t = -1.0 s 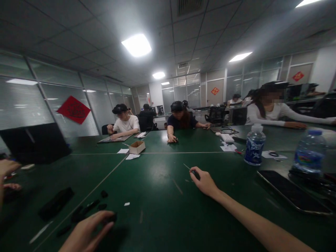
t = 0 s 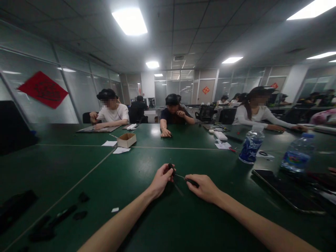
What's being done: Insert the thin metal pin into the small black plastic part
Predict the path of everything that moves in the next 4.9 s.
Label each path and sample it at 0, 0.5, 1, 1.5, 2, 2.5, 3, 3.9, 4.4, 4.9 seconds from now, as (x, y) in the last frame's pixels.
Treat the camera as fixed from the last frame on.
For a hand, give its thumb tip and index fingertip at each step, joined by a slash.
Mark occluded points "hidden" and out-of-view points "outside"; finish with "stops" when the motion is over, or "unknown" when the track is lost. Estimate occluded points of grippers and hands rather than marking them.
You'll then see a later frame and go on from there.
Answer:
right hand: (188, 183)/(183, 181) (189, 182)/(185, 180) (189, 181)/(185, 178) (189, 178)/(186, 174) (188, 180)/(184, 179) stops

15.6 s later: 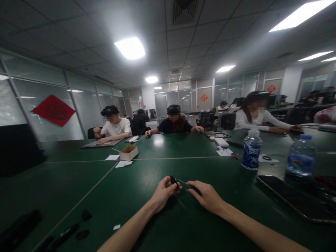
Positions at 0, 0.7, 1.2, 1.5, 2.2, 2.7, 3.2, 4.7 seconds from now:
small black plastic part: (174, 181) (173, 181) (173, 181) (180, 188) (173, 181) (174, 181) (173, 181) (175, 183)
left hand: (177, 184)/(177, 181) (175, 182)/(176, 178) (176, 182)/(176, 180) (181, 190)/(182, 186) (176, 182)/(176, 176) (177, 184)/(178, 177) (177, 183)/(177, 180) (179, 185)/(178, 179)
right hand: (190, 190)/(186, 185) (192, 193)/(186, 189) (191, 192)/(187, 189) (192, 189)/(187, 185) (191, 193)/(187, 191) (191, 194)/(186, 192) (190, 193)/(186, 190) (191, 190)/(187, 188)

